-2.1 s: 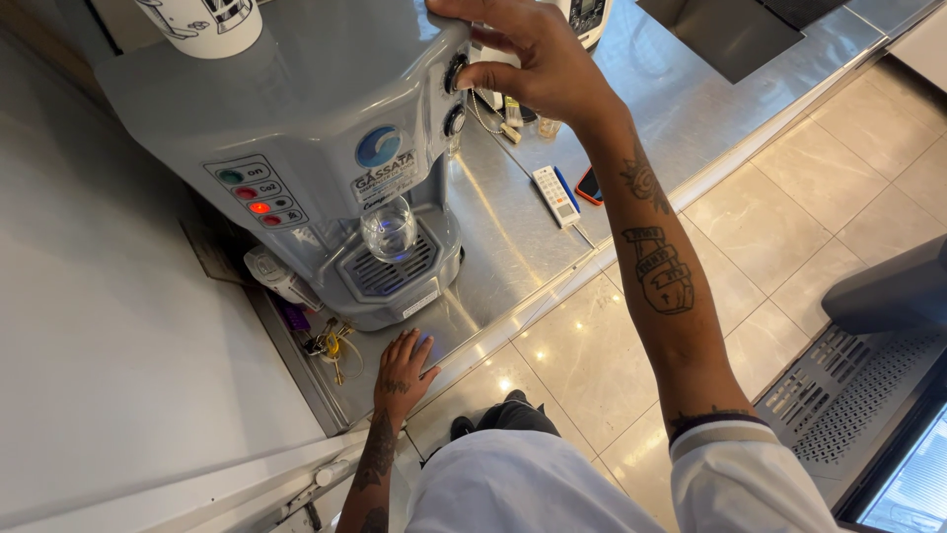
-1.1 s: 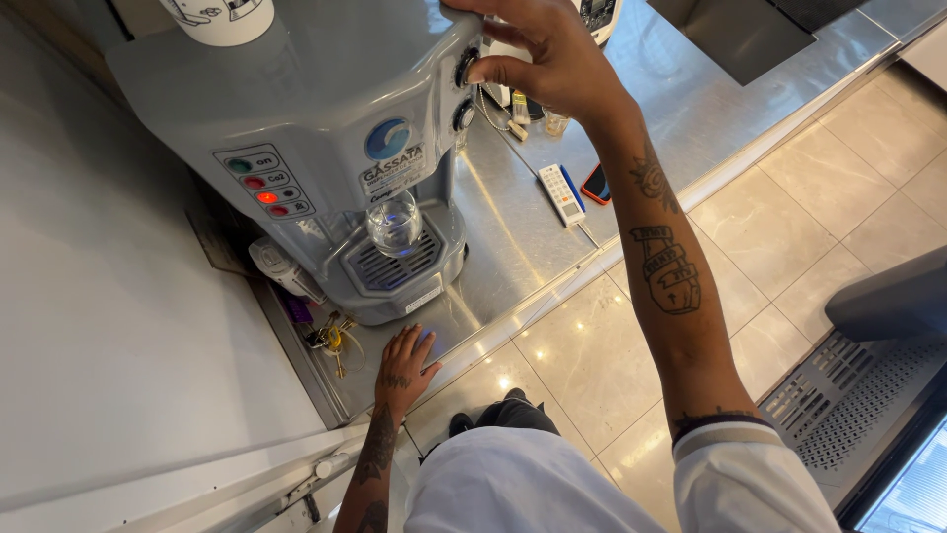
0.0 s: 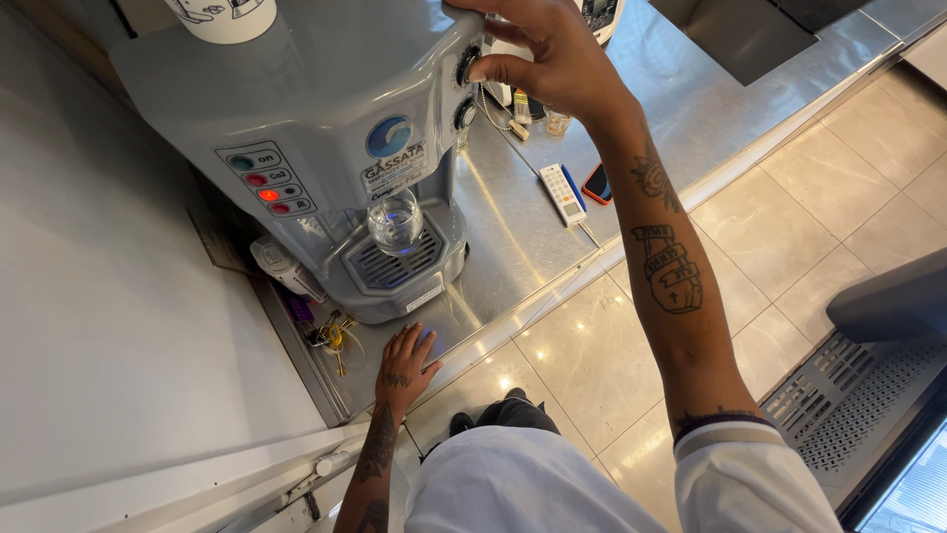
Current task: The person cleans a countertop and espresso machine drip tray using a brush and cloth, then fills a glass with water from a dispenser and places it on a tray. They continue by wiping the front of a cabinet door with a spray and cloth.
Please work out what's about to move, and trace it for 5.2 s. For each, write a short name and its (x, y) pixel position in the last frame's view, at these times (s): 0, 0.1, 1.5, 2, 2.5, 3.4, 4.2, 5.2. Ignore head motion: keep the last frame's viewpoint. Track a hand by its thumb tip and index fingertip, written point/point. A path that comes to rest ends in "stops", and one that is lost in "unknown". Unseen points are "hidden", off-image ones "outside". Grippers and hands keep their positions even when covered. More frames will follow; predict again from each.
clear drinking glass: (394, 222) (394, 222) (394, 222) (394, 222) (394, 222) (464, 201) outside outside
left hand: (440, 361)/(432, 333) (440, 361)/(432, 333) (439, 362)/(432, 334) (439, 361)/(432, 333) (442, 365)/(432, 334) (461, 237)/(404, 227) (895, 102)/(854, 68) outside
right hand: (470, 75)/(456, 0) (468, 73)/outside (468, 74)/outside (470, 74)/outside (470, 75)/outside (673, 288)/(666, 262) (942, 116)/(931, 102) outside

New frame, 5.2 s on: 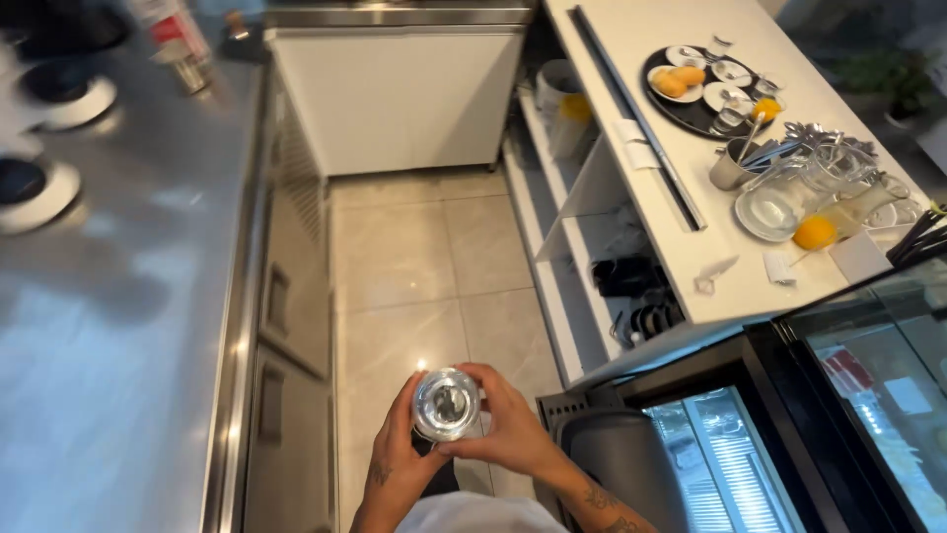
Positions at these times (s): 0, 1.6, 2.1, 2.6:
clear drinking glass: (445, 404) (774, 4) (770, 9) hidden
right hand: (441, 447)/(454, 369) (759, 4)/(784, 15) (767, 11)/(800, 17) outside

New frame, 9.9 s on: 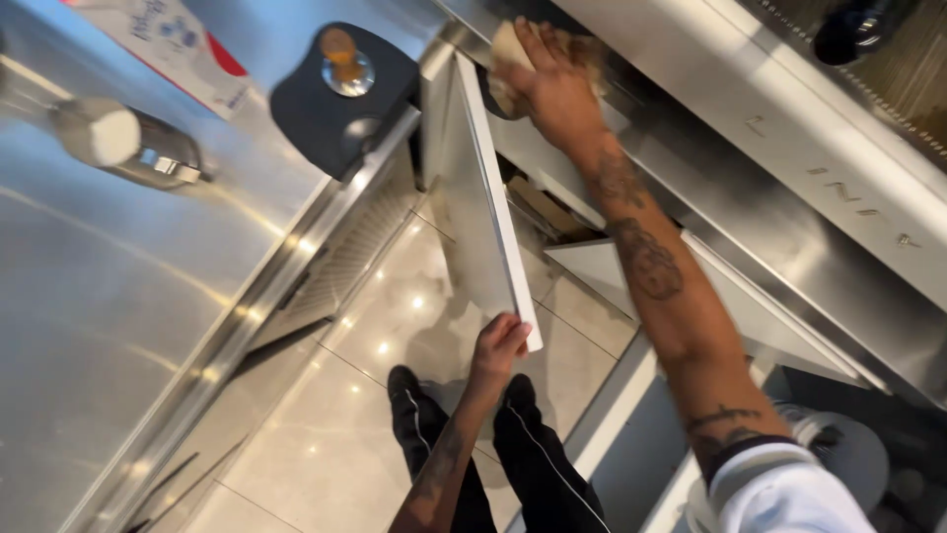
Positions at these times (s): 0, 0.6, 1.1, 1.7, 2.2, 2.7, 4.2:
beige cleaning cloth: (533, 62) (414, 263) (445, 201) (441, 57) (469, 309) (458, 121) (841, 345)
white cabinet door: (481, 207) (440, 202) (458, 209) (461, 221) (456, 200) (456, 210) (556, 163)
white cabinet door: (710, 303) (710, 303) (710, 303) (710, 303) (710, 303) (710, 303) (725, 340)
left hand: (529, 325)/(527, 335) (439, 373)/(436, 362) (480, 356)/(477, 355) (489, 352)/(488, 357) (470, 351)/(465, 367) (469, 353)/(472, 339) (648, 339)/(652, 306)
right hand: (511, 79)/(494, 52) (420, 287)/(398, 249) (457, 229)/(443, 182) (454, 93)/(437, 60) (461, 334)/(456, 297) (456, 156)/(449, 110) (817, 335)/(831, 320)

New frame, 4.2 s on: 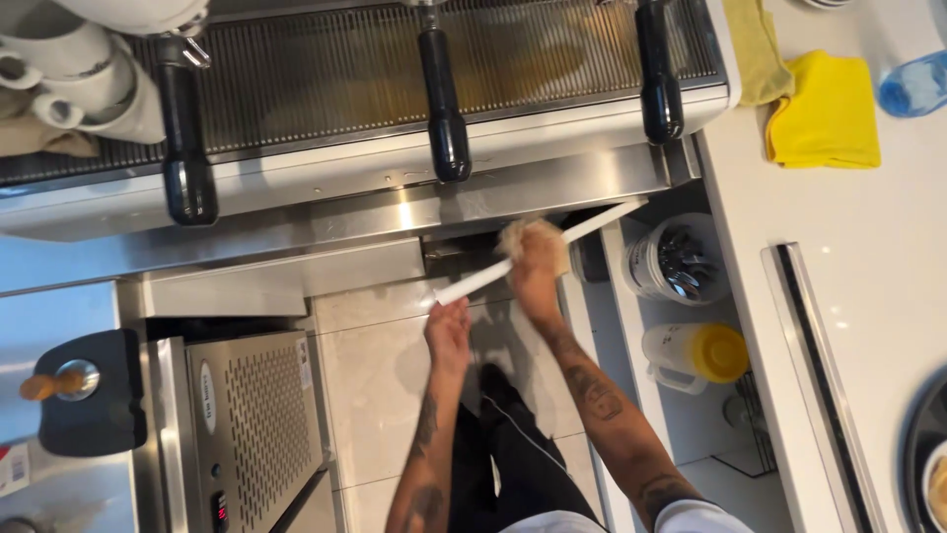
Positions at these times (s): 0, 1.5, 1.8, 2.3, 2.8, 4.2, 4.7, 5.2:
beige cleaning cloth: (533, 244) (639, 245) (574, 303) (466, 291) (395, 344) (440, 419) (608, 308) (679, 327)
blue spray bottle: (914, 86) (914, 86) (914, 86) (914, 86) (914, 86) (914, 86) (914, 86) (931, 71)
white cabinet door: (525, 266) (531, 267) (525, 256) (510, 237) stops
left hand: (461, 326)/(445, 302) (446, 309)/(448, 304) (434, 279)/(434, 273) (459, 296)/(458, 287) (316, 371)/(329, 339) (326, 468)/(318, 448) (587, 316)/(575, 297) (650, 308)/(654, 333)
right hand: (511, 253)/(516, 233) (640, 260)/(644, 248) (597, 303)/(594, 294) (486, 286)/(474, 270) (448, 300)/(440, 300) (559, 364)/(556, 352) (900, 184)/(935, 156) outside

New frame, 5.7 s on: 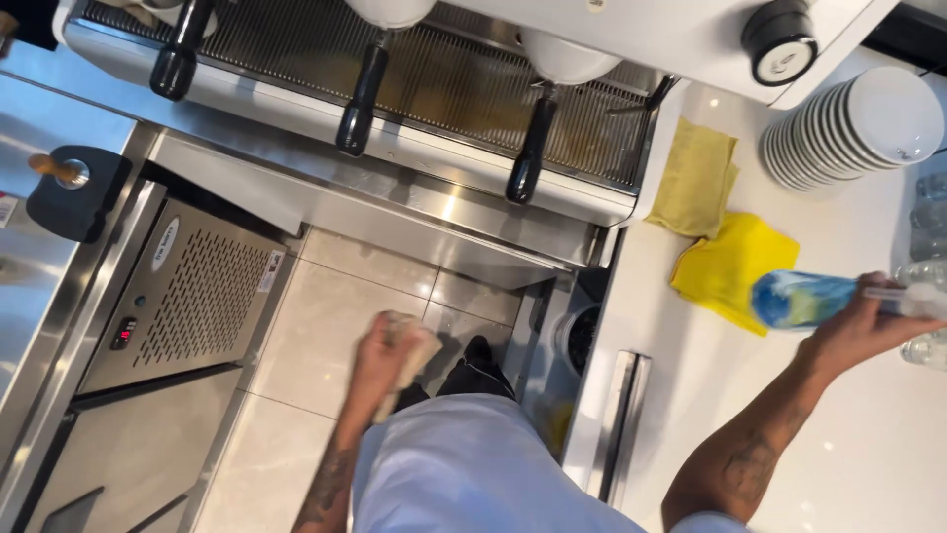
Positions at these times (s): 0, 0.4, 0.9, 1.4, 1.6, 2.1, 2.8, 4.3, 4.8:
beige cleaning cloth: (405, 352) (351, 415) (258, 399) (283, 349) (298, 346) (309, 340) (319, 343) (301, 275) (330, 303)
blue spray bottle: (821, 299) (387, 358) (276, 350) (304, 269) (363, 278) (361, 282) (426, 311) (438, 311) hidden
left hand: (425, 333)/(415, 322) (344, 352)/(372, 355) (243, 344)/(272, 349) (283, 325)/(278, 338) (304, 328)/(294, 334) (316, 325)/(308, 330) (328, 334)/(320, 335) (295, 270)/(282, 262) (326, 297)/(311, 286)
right hand: (874, 279)/(928, 291) (345, 381)/(386, 341) (231, 326)/(232, 313) (273, 264)/(277, 259) (341, 273)/(342, 270) (339, 279)/(342, 275) (416, 298)/(420, 296) (426, 302)/(427, 300) unknown

